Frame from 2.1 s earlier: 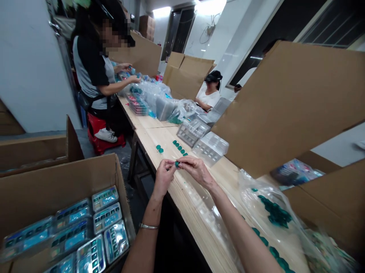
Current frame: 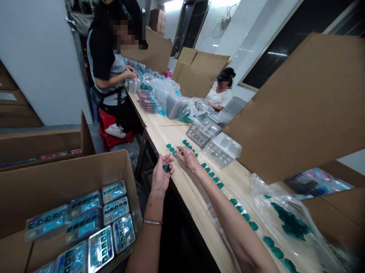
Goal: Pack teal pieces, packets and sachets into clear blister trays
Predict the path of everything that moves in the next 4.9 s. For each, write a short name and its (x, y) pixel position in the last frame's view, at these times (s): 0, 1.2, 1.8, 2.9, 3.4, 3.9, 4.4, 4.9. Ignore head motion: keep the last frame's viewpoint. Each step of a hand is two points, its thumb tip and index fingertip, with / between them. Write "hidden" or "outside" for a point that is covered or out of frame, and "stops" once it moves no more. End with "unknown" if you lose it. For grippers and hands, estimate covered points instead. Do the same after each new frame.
teal piece: (167, 168) (195, 165) (195, 167) (185, 157) (179, 156) stops
teal piece: hidden hidden hidden hidden hidden (172, 167) (203, 175) (210, 178)
left hand: (163, 155)/(171, 155) (193, 166)/(193, 162) (194, 168)/(194, 165) (176, 166)/(177, 165) (176, 167)/(181, 166) (168, 155)/(176, 155) (199, 165)/(209, 163) (239, 193)/(233, 184)
right hand: (176, 153)/(176, 150) (199, 165)/(198, 163) (199, 170)/(195, 168) (185, 157)/(184, 157) (179, 155)/(178, 156) (181, 156)/(182, 154) (203, 177)/(201, 173) (225, 187)/(222, 182)

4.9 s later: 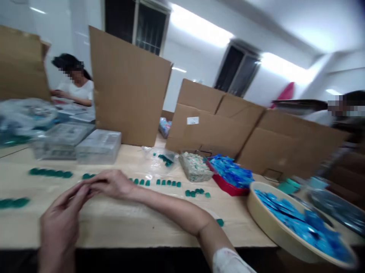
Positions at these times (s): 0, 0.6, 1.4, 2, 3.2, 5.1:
teal piece: (63, 196) (78, 189) (82, 190) (50, 199) (29, 204) (35, 203)
left hand: (91, 185)/(88, 181) (72, 190)/(78, 181) (76, 194)/(80, 185) (48, 201)/(44, 203) (10, 223)/(19, 216) unknown
right hand: (88, 188)/(82, 187) (82, 186)/(76, 186) (81, 193)/(75, 195) (50, 202)/(46, 197) (25, 206)/(33, 208) unknown

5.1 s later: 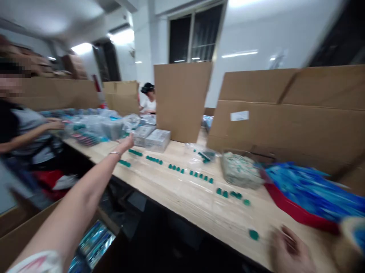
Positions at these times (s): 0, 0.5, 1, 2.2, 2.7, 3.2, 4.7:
handful of teal pieces: (204, 157) (204, 157) (204, 157) hidden (197, 157) hidden (196, 186)

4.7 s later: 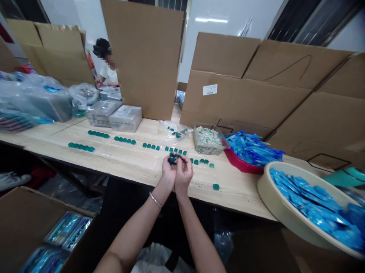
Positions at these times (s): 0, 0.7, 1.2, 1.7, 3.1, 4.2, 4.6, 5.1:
handful of teal pieces: (172, 159) (164, 168) (161, 185) hidden (182, 171) (187, 181) (198, 188) (188, 187)
teal piece: hidden (193, 176) (182, 176) (171, 159) (189, 167) (192, 178) (204, 186) (212, 182)
left hand: (174, 153)/(174, 153) (167, 162)/(170, 158) (167, 176)/(170, 176) unknown
right hand: (181, 157)/(182, 154) (197, 176)/(195, 171) (184, 180)/(182, 178) (167, 161)/(167, 155) (190, 170)/(188, 164) (193, 181)/(192, 174) (209, 187)/(207, 183) (212, 184)/(209, 180)

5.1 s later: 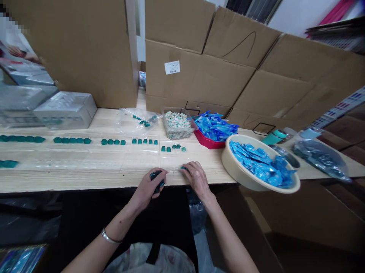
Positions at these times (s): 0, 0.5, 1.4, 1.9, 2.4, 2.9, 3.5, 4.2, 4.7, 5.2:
handful of teal pieces: (157, 181) (155, 180) (157, 179) (160, 175) (162, 170) (162, 173) (156, 179) (156, 177) (155, 169) (155, 174)
left hand: (166, 172)/(166, 174) (164, 171)/(164, 173) (161, 163)/(167, 169) (167, 167)/(169, 167) (168, 169)/(169, 167) (169, 173)/(170, 170) (165, 172)/(166, 173) (158, 161)/(166, 169) (162, 166)/(163, 164) (163, 168)/(165, 170)
right hand: (183, 169)/(181, 166) (184, 168)/(182, 166) (163, 178)/(161, 172) (172, 168)/(171, 166) (175, 170)/(172, 164) (175, 172)/(171, 167) (179, 170)/(173, 170) (162, 169)/(161, 166) (165, 165)/(166, 162) (167, 171)/(163, 165)

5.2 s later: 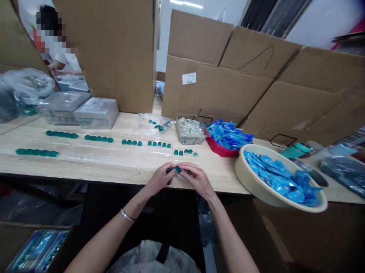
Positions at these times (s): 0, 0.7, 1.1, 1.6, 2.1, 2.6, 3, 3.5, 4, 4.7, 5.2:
handful of teal pieces: (169, 174) (165, 180) (166, 177) (165, 173) (168, 171) (170, 174) (167, 177) (161, 175) (163, 173) (158, 165) (161, 166)
teal piece: hidden hidden hidden (176, 165) (175, 166) (175, 168) (177, 170) (174, 173) stops
left hand: (177, 170)/(178, 172) (171, 167)/(175, 171) (167, 162)/(176, 167) (175, 167)/(176, 165) (175, 168)/(176, 164) (174, 171)/(179, 164) (170, 175)/(174, 172) (162, 160)/(171, 164) (167, 160)/(173, 166) (166, 162)/(167, 161) (167, 163)/(168, 161)
right hand: (182, 173)/(177, 167) (182, 172)/(180, 174) (177, 174)/(172, 169) (180, 168)/(178, 166) (180, 168)/(176, 168) (179, 166)/(178, 163) (181, 170)/(176, 168) (178, 172)/(175, 166) (170, 166)/(166, 164) (170, 163)/(168, 162) (171, 162)/(170, 163)

